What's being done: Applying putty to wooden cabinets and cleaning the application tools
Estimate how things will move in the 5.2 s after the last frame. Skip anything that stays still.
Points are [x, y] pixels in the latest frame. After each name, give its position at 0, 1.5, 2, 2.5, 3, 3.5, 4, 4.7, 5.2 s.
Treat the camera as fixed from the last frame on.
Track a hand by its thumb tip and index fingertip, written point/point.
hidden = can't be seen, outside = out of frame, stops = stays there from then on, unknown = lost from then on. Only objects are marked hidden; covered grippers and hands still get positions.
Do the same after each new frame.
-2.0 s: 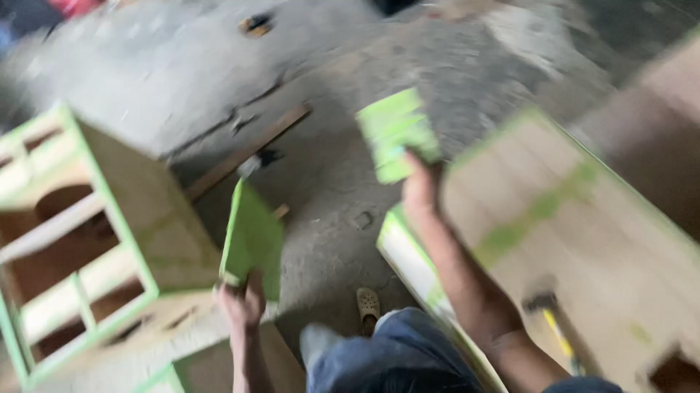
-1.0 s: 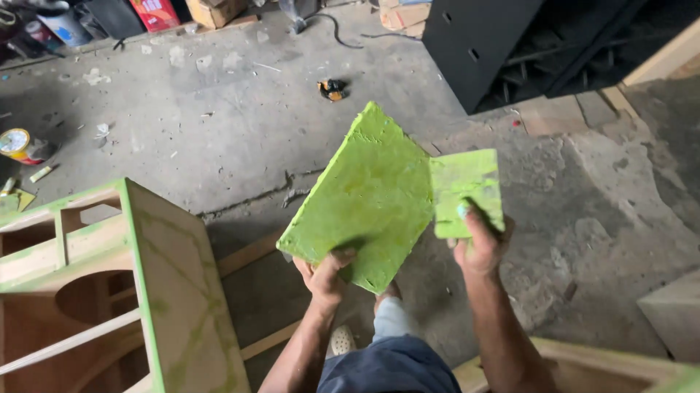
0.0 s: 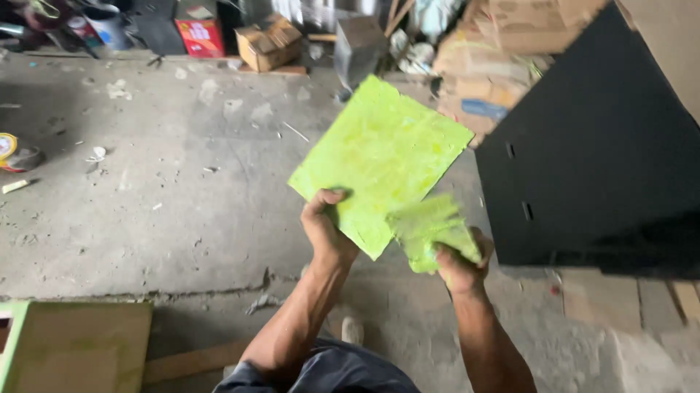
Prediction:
square green putty board: [378, 164] outside outside outside outside outside outside outside outside
putty-covered green scraper: [433, 231] outside outside outside outside outside outside outside outside
left hand: [336, 199]/[332, 187] outside outside outside outside outside outside outside outside
right hand: [428, 253]/[445, 245] outside outside outside outside outside outside outside outside

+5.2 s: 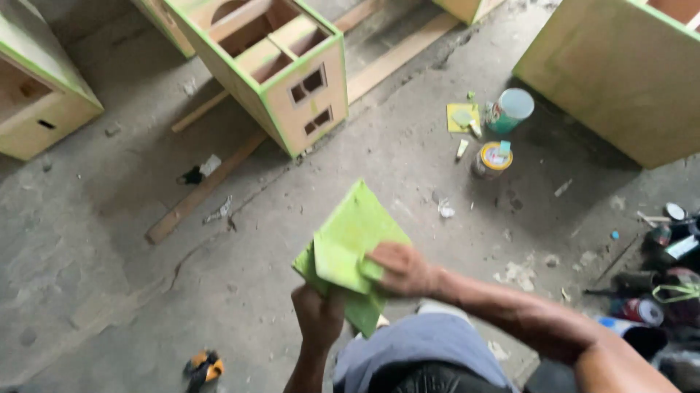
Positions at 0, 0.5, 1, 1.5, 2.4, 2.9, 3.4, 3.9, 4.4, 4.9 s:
square green putty board: [354, 249] [344, 260] [347, 234] [347, 252] [304, 243] [284, 261] [308, 265] [292, 270] [304, 240] [317, 249]
putty-covered green scraper: [346, 265] [372, 202] [315, 259] [332, 240] [363, 184] [370, 191] [371, 209] [368, 236] [351, 300] [402, 186]
left hand: [342, 284]/[336, 299] [331, 282]/[333, 301] [339, 260]/[335, 264] [344, 267]/[333, 288] [282, 283]/[285, 278] [263, 305]/[254, 303] [290, 298]/[285, 304] [264, 320]/[265, 344] [266, 262]/[276, 259] [288, 268]/[280, 268]
right hand: [365, 274]/[363, 268] [385, 213]/[388, 212] [334, 274]/[341, 273] [352, 250]/[362, 248] [368, 208]/[368, 210] [375, 217]/[375, 225] [369, 230]/[381, 242] [362, 243]/[370, 252] [373, 310]/[375, 305] [420, 198]/[421, 201]

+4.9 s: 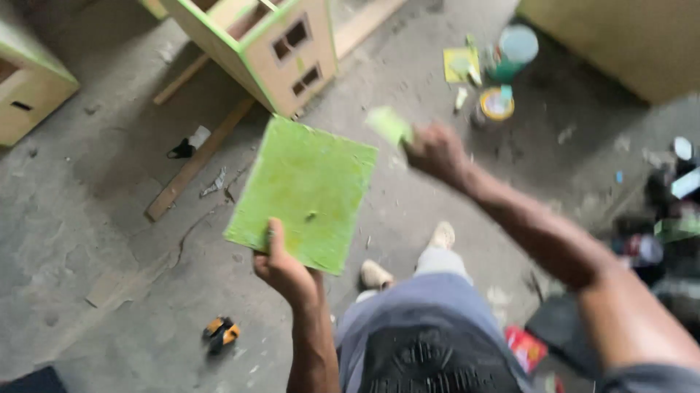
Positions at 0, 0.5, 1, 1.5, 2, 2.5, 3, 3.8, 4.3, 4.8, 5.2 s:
square green putty board: [303, 196] [263, 279] [296, 237] [290, 279] [336, 234] [363, 225] [346, 220] [344, 208] [340, 213] [348, 210] [346, 211]
putty-covered green scraper: [392, 127] [521, 303] [488, 270] [489, 299] [475, 246] [447, 261] [427, 250] [420, 249] [423, 249] [430, 257] [431, 262]
left hand: [274, 218]/[267, 219] [242, 284]/[243, 291] [278, 236]/[279, 236] [278, 275]/[265, 276] [323, 233]/[313, 235] [355, 224]/[352, 227] [337, 220]/[332, 219] [412, 267]/[408, 251] [410, 286]/[422, 288] [405, 279]/[410, 285] [401, 267]/[404, 274]
right hand: [411, 138]/[412, 141] [521, 296]/[519, 322] [487, 277]/[485, 282] [487, 308]/[492, 314] [469, 249]/[470, 257] [440, 262]/[443, 268] [426, 257]/[429, 254] [421, 253]/[423, 252] [426, 254]/[428, 252] [426, 263]/[428, 259] [435, 270]/[437, 267]

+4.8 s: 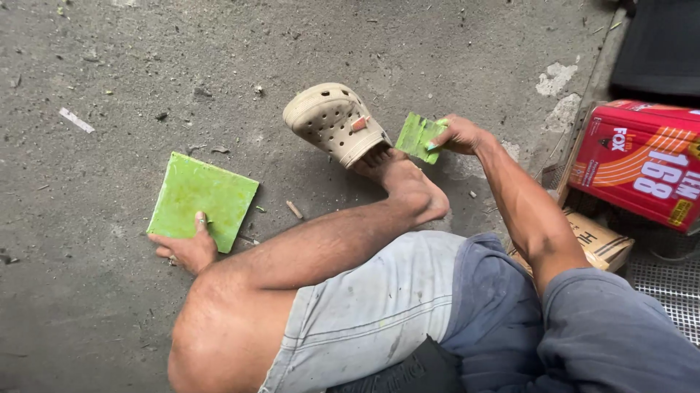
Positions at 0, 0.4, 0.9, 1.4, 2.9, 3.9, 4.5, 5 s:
square green putty board: [203, 203] [205, 199] [211, 197] [201, 204] [199, 206] [199, 206] [207, 196] outside
putty-covered green scraper: [421, 138] [428, 143] [422, 146] [424, 163] [441, 96] [499, 24] outside outside
left hand: [419, 222]/[432, 220] [387, 194]/[399, 196] [401, 182]/[407, 186] [426, 175]/[436, 173] [389, 129]/[384, 144] [25, 210]/[25, 208] [198, 214]/[155, 223] [21, 12]/[49, 53]
right hand: [424, 155]/[420, 144] [449, 154]/[445, 142] [432, 157]/[430, 145] [435, 172]/[434, 161] [434, 116]/[445, 107] [513, 44]/[517, 29] outside outside

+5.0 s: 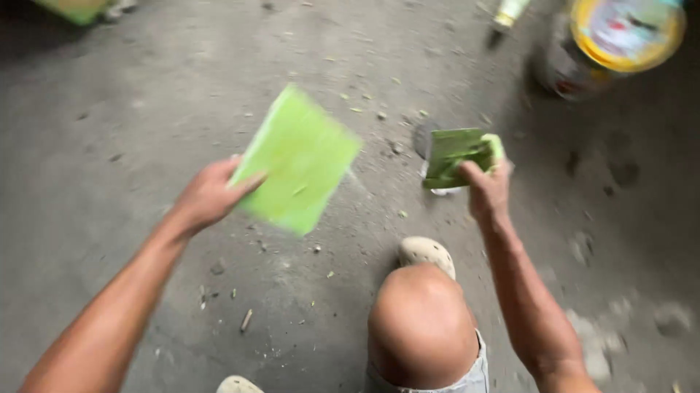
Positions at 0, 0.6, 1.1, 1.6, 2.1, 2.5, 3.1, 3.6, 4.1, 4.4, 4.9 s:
square green putty board: [295, 159] outside outside outside outside outside outside stops
putty-covered green scraper: [459, 158] [481, 22] outside outside outside outside outside outside outside outside outside
left hand: [261, 182]/[251, 189] outside outside outside outside outside outside outside outside outside outside
right hand: [447, 163]/[466, 141] [489, 8]/outside outside outside outside outside outside outside outside outside outside

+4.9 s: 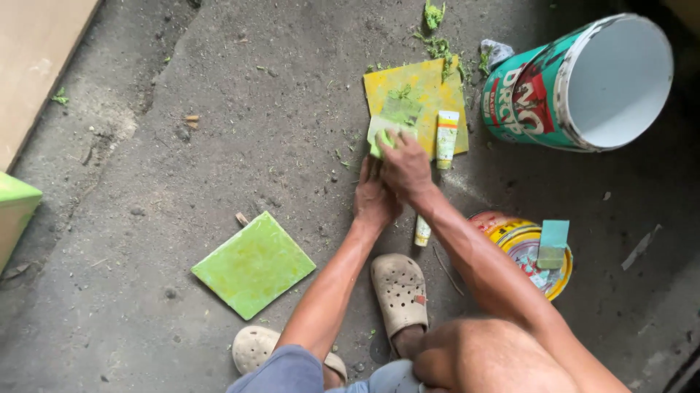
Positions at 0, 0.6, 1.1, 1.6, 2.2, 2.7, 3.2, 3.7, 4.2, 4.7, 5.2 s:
putty-covered green scraper: [398, 118] [399, 118] [386, 116] [387, 119] [389, 119] [385, 118] [377, 112] [375, 118] [379, 111] [379, 113] [384, 116]
gray-bladed scraper with green grip: [387, 135] [397, 143] [389, 111] [404, 112] [458, 116] [387, 150] [370, 120] [381, 144] [384, 138] [379, 109] [439, 57]
left hand: [397, 188]/[395, 162] [407, 191]/[395, 160] [409, 189]/[393, 156] [405, 166]/[395, 148] [376, 137]/[374, 144] [396, 194]/[393, 169] [398, 192]/[400, 160] [412, 193]/[398, 161] [409, 190]/[400, 163] [411, 192]/[399, 159] [410, 157]/[403, 137]
right hand: [388, 156]/[377, 134] [395, 165]/[382, 140] [392, 142]/[379, 115] [405, 133]/[394, 108] [439, 129]/[444, 123] [392, 169]/[378, 148] [376, 151]/[363, 127] [389, 160]/[375, 140] [382, 158]/[369, 136] [373, 141]/[363, 117] [431, 73]/[430, 55]

